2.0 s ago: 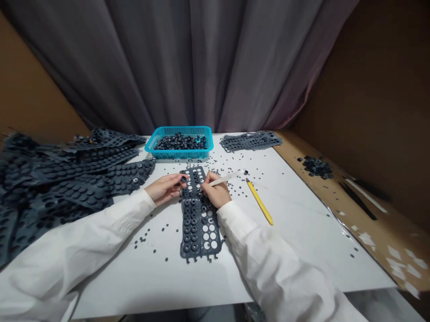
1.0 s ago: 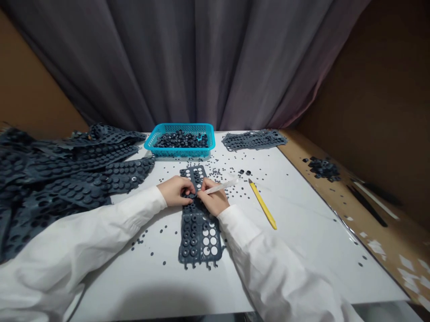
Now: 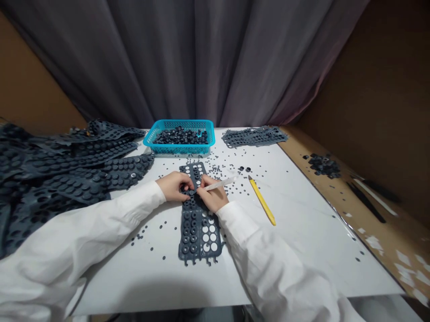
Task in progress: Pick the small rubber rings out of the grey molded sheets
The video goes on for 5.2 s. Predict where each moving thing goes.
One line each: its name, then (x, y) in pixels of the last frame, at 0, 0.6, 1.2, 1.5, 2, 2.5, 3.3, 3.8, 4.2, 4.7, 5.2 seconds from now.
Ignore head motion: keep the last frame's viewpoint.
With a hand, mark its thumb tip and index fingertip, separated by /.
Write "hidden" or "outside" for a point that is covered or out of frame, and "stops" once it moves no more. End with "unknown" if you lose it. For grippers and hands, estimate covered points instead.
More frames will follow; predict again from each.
white pen-like picking tool: (218, 184) (222, 184) (227, 188) (225, 188) (225, 201) (227, 198) (228, 203) (227, 205) (226, 202) (233, 201) (233, 203)
handful of small rubber rings: hidden hidden hidden hidden hidden hidden hidden hidden hidden (184, 187) (170, 196)
left hand: (188, 197)/(192, 191) (188, 198)/(190, 191) (189, 199)/(197, 199) (189, 200)/(193, 203) (192, 202)/(199, 202) (187, 181)/(188, 181) (197, 187)/(195, 190) (190, 207)/(197, 210) (195, 202)/(194, 204) (186, 184)/(190, 184) (181, 186)/(185, 190)
right hand: (199, 189)/(205, 190) (200, 189)/(205, 191) (201, 191)/(207, 195) (200, 192)/(207, 196) (200, 197)/(206, 201) (201, 196)/(207, 200) (202, 201)/(208, 205) (202, 202)/(207, 206) (202, 202)/(209, 206) (205, 199)/(210, 203) (205, 204)/(211, 207)

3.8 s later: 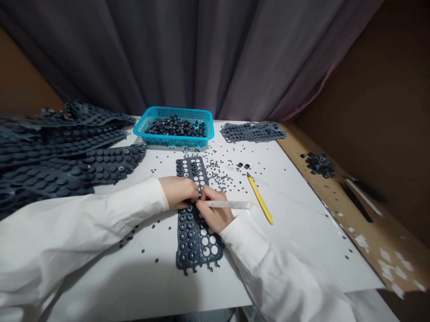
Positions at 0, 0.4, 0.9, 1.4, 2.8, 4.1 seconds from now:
handful of small rubber rings: hidden hidden (180, 185) (164, 195) (172, 193) hidden
left hand: (185, 205)/(193, 208) (191, 200)/(190, 202) (183, 182)/(187, 181) (176, 183)/(181, 188) (187, 197)/(185, 198) (185, 218)/(192, 218)
right hand: (199, 201)/(205, 205) (199, 200)/(207, 204) (202, 197)/(208, 202) (202, 202)/(209, 206) (200, 207)/(207, 210) (200, 214)/(208, 217)

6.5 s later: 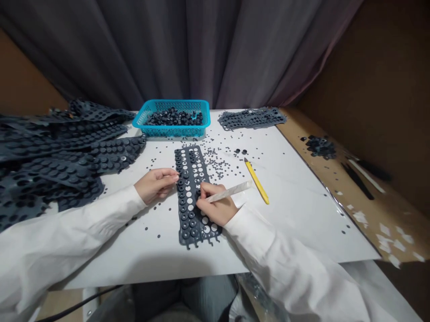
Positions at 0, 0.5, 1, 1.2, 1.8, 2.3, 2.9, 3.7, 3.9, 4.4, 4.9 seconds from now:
white pen-like picking tool: (228, 192) (238, 190) (218, 213) (225, 206) (336, 130) (346, 113) (233, 206) (230, 208) (232, 208) (237, 211) (241, 217)
handful of small rubber rings: hidden (169, 195) (184, 191) (196, 179) hidden hidden hidden hidden hidden hidden hidden
left hand: (182, 180)/(178, 182) (183, 180)/(183, 192) (197, 177)/(196, 187) (209, 163)/(209, 173) (168, 94)/(170, 101) (191, 196)/(196, 196) (188, 217)/(195, 217) (190, 217)/(193, 219) (191, 214)/(193, 219) (189, 194)/(187, 192) (180, 199)/(188, 201)
right hand: (200, 201)/(208, 203) (201, 196)/(209, 198) (199, 185)/(211, 183) (211, 173)/(228, 176) (338, 128)/(351, 125) (311, 104)/(292, 115) (204, 205)/(205, 208) (207, 209)/(210, 205) (208, 209)/(210, 205) (206, 206)/(211, 203) (201, 211)/(210, 214)

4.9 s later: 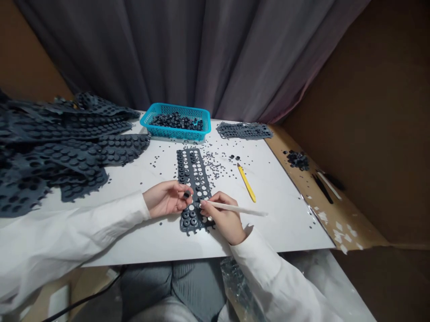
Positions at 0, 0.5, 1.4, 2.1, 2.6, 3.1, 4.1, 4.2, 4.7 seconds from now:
white pen-like picking tool: (234, 208) (234, 210) (233, 214) (239, 211) (234, 213) (234, 212) (237, 215) stops
a few small rubber rings: (186, 195) (187, 193) hidden hidden hidden hidden (189, 176) (190, 172) (190, 171)
left hand: (185, 190)/(191, 193) (185, 186)/(198, 186) (189, 214)/(194, 216) (185, 185)/(185, 183) (200, 205)/(190, 208) (194, 223)/(194, 225) (188, 173)/(192, 179) (189, 169)/(193, 176) (191, 164)/(193, 175)
right hand: (202, 202)/(208, 206) (203, 209)/(211, 214) (202, 210)/(211, 216) (205, 211)/(213, 215) (204, 215)/(213, 220) stops

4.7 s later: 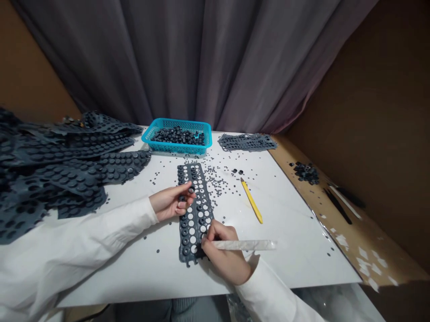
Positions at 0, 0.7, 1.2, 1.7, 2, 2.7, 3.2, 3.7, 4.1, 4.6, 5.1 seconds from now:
white pen-like picking tool: (242, 245) (243, 238) (233, 245) (232, 250) (233, 250) (233, 246) (233, 249) (233, 251) (234, 241) (231, 244) (231, 245)
handful of small rubber rings: hidden hidden hidden hidden hidden hidden hidden hidden (170, 220) (173, 218) (173, 209)
left hand: (192, 182)/(193, 194) (192, 188)/(193, 188) (186, 251)/(191, 251) (187, 251)/(191, 253) (180, 225)/(177, 228) (189, 220)/(185, 227) (185, 243)/(191, 243) (183, 223)/(181, 226) (173, 212)/(178, 214) (183, 215)/(186, 214) (188, 234)/(186, 240)
right hand: (206, 240)/(213, 245) (206, 233)/(216, 240) (198, 245)/(208, 253) (199, 246)/(208, 255) (199, 245)/(209, 254) (196, 236)/(205, 246) (197, 239)/(206, 247) (198, 240)/(206, 248) (197, 229)/(206, 239) stops

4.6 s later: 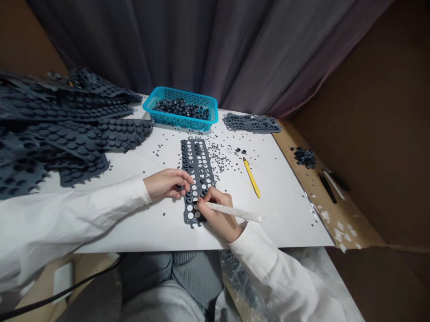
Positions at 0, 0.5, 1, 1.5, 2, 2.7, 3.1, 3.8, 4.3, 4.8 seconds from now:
white pen-like picking tool: (232, 211) (232, 212) (237, 209) (228, 200) (228, 204) (230, 195) (227, 196) (227, 200) stops
handful of small rubber rings: (179, 187) (178, 179) (178, 171) hidden hidden (173, 173) hidden hidden hidden hidden
left hand: (188, 185)/(191, 184) (192, 202)/(190, 207) (180, 170)/(179, 172) (190, 178)/(191, 183) (189, 195)/(191, 196) (178, 165)/(181, 167) (191, 184)/(192, 186) (192, 178)/(190, 180) (190, 189)/(191, 192) (191, 179)/(190, 180)
right hand: (200, 199)/(207, 208) (200, 200)/(207, 208) (202, 195)/(209, 204) (198, 191)/(205, 199) (199, 193)/(205, 201) (199, 185)/(205, 193) (197, 186)/(204, 193) stops

